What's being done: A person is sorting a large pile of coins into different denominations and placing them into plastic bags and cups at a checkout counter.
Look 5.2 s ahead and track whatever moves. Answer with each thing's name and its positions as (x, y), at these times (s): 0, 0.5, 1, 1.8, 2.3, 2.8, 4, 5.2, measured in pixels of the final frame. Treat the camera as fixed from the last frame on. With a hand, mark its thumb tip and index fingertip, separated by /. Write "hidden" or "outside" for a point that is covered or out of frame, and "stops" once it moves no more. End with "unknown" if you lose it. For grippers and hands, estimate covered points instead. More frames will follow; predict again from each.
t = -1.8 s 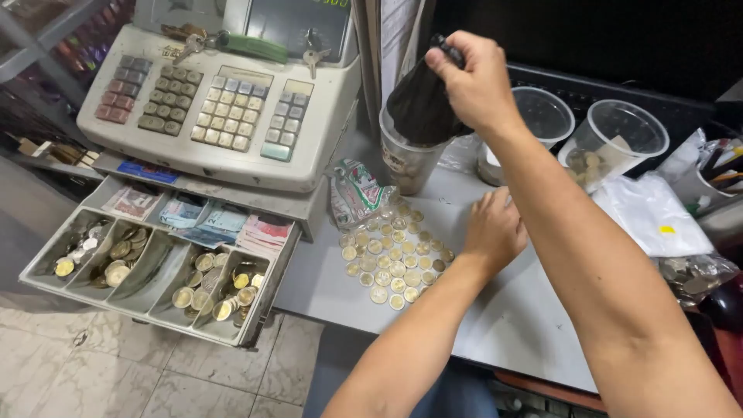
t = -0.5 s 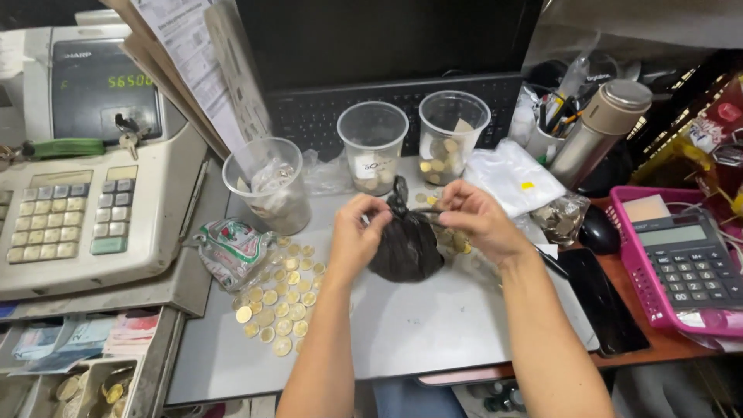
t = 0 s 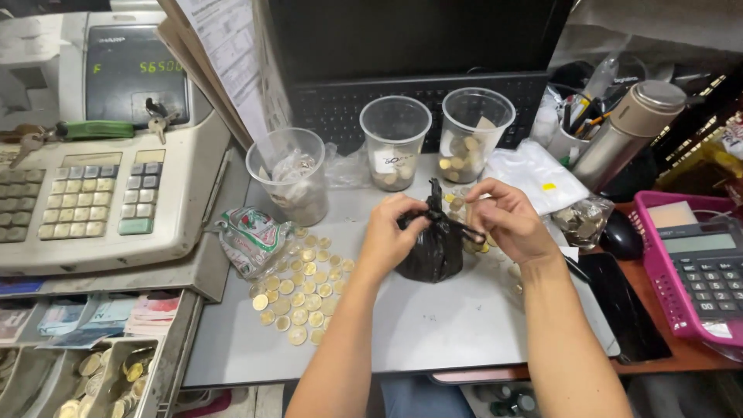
black plastic bag: (432, 244) (435, 245) (435, 245) (433, 251) (433, 251) (432, 251) (428, 253) (433, 261)
left hand: (428, 219)/(428, 208) (424, 216)/(431, 208) (430, 208)/(436, 201) (426, 223)/(425, 222) (427, 220)/(426, 218) (439, 230)/(431, 225) (404, 220)/(415, 208) (412, 235)/(400, 250)
right hand: (479, 210)/(470, 198) (440, 216)/(432, 208) (446, 208)/(439, 203) (438, 216)/(452, 216) (439, 219)/(433, 209) (458, 193)/(453, 189) (442, 237)/(454, 207) (447, 257)/(452, 265)

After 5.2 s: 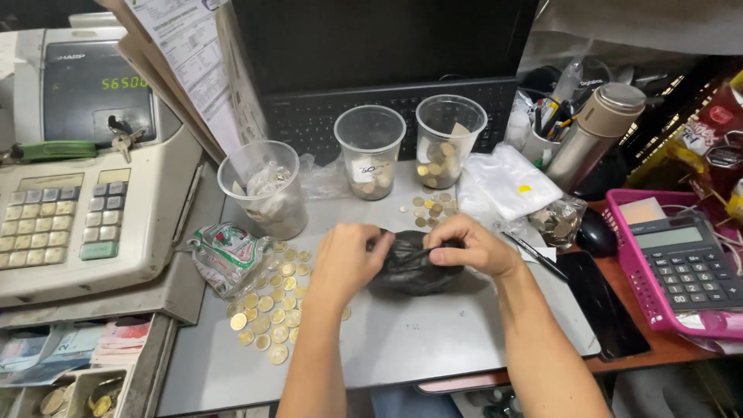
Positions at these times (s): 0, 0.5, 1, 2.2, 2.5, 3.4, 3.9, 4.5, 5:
black plastic bag: (413, 265) (408, 268) (409, 265) (394, 260) (402, 237) (428, 230) (412, 236) (391, 244) (264, 104)
left hand: (392, 240)/(380, 255) (397, 296)/(377, 219) (399, 296)/(396, 231) (371, 254)/(351, 221) (367, 233)/(367, 230) (394, 237)/(393, 238) (369, 214)/(380, 211) (366, 218)/(354, 202) (329, 207)/(334, 212)
right hand: (428, 260)/(433, 268) (442, 270)/(427, 226) (422, 268)/(402, 242) (419, 274)/(408, 247) (434, 207)/(424, 204) (463, 176)/(441, 194) (447, 185)/(424, 165) (407, 233)/(403, 206) (298, 122)/(292, 63)

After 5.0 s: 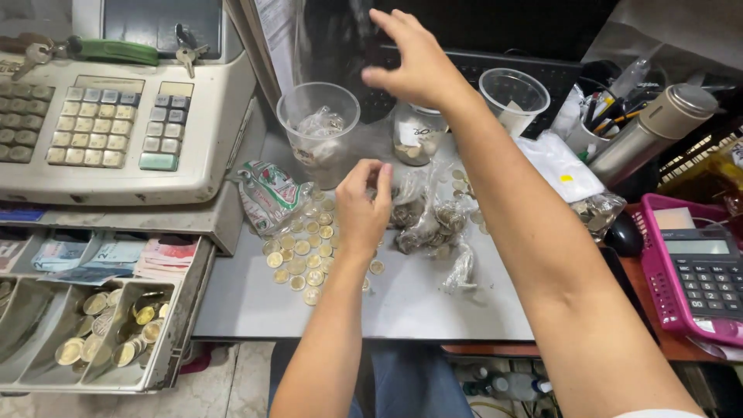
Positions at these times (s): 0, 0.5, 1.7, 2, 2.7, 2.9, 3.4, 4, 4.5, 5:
black plastic bag: (334, 52) (344, 63) stops
small knotted clear coin bag: (443, 238) (449, 238) (449, 243) (449, 243) (453, 240) (452, 240) (467, 221) (450, 217) (445, 215) (452, 219)
crumpled clear coin bag: (409, 200) (417, 214) (394, 190) (417, 202) (390, 196) (416, 190) (434, 170) stops
left hand: (387, 167)/(389, 174) (421, 199)/(428, 204) (348, 161)/(368, 172) (410, 203)/(409, 178) (370, 184)/(382, 191) (399, 186)/(399, 173) (434, 232)/(435, 226) (447, 217)/(453, 192) (431, 197)/(432, 194) (438, 204)/(443, 198)
right hand: (369, 76)/(373, 13) (469, 229)/(465, 216) (426, 178)/(426, 183) (419, 178)/(409, 185) (458, 256)/(447, 229) (458, 261)/(461, 228) (461, 194)/(478, 184) (457, 205)/(471, 186) (448, 197)/(452, 177) (447, 189)/(449, 171)

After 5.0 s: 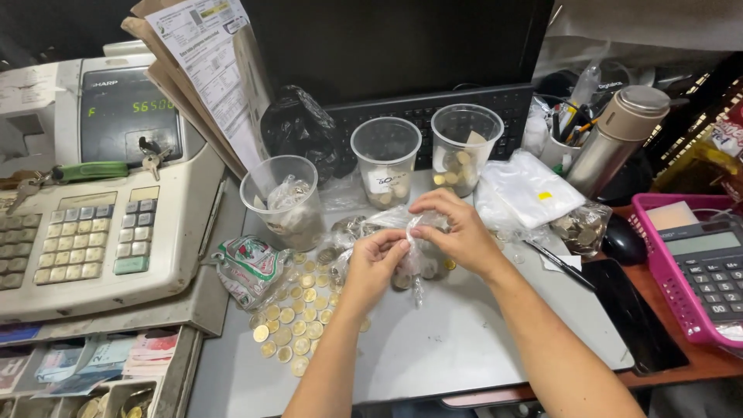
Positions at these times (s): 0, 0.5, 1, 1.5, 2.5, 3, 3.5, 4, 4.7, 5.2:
small knotted clear coin bag: (416, 261) (407, 264) (413, 269) (414, 272) (407, 272) stops
left hand: (409, 244)/(414, 237) (390, 238)/(396, 240) (397, 242)/(400, 244) (400, 244)/(401, 243) (387, 248)/(390, 252) (394, 246)/(398, 247) (387, 248)/(390, 253) (388, 251)/(391, 256) (396, 246)/(398, 249) (393, 247)/(396, 248)
right hand: (411, 230)/(408, 212) (400, 237)/(400, 237) (405, 234)/(410, 238) (410, 243)/(416, 244) (400, 243)/(406, 247) (402, 240)/(408, 245) (397, 244)/(394, 241) (401, 246)/(402, 248) (402, 241)/(398, 241) (405, 240)/(401, 242)

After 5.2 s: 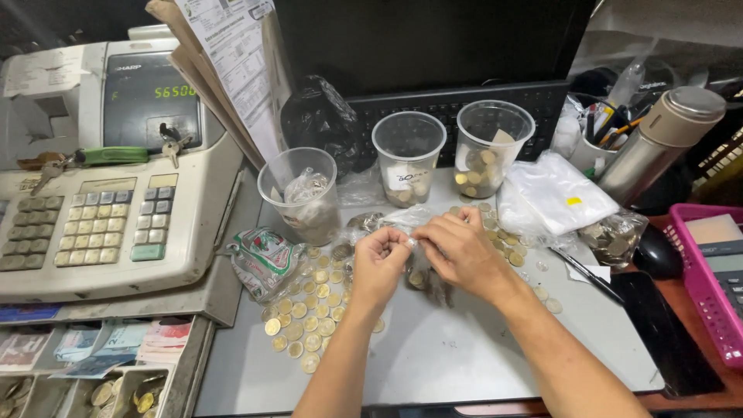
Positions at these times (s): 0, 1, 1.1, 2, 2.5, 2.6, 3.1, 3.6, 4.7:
small knotted clear coin bag: (423, 274) (420, 270) (418, 269) (426, 263) (414, 260) (421, 257) (416, 260) (435, 247) (423, 234)
left hand: (410, 245)/(412, 246) (401, 242)/(407, 243) (404, 237)/(408, 238) (407, 239)/(407, 242) (409, 240)/(409, 244) (408, 240)/(409, 243) (407, 237)/(408, 242) (447, 268)/(429, 246) (406, 250)/(394, 227)
right hand: (423, 240)/(418, 241) (420, 235)/(415, 234) (425, 233)/(418, 233) (427, 228)/(423, 229) (423, 229)/(421, 230) (429, 226)/(427, 227) (419, 236)/(413, 236) (460, 216)/(455, 205) (451, 233)/(447, 226)

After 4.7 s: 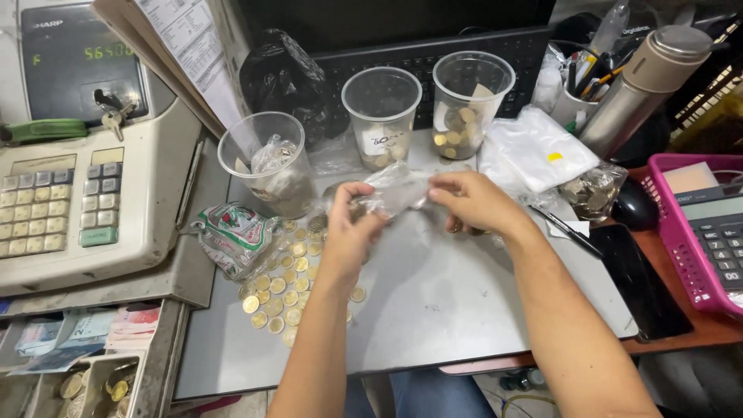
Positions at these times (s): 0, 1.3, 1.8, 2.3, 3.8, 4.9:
small knotted clear coin bag: (404, 200) (408, 231) (414, 239) (419, 221) (425, 222) (455, 179)
left hand: (387, 217)/(374, 194) (410, 240)/(395, 200) (413, 221)/(406, 209) (395, 203)/(393, 204) (409, 216)/(408, 223) (410, 224)/(409, 222)
right hand: (434, 197)/(429, 191) (423, 230)/(400, 219) (428, 208)/(427, 206) (429, 194)/(424, 193) (407, 199)/(404, 196) (445, 154)/(442, 163)

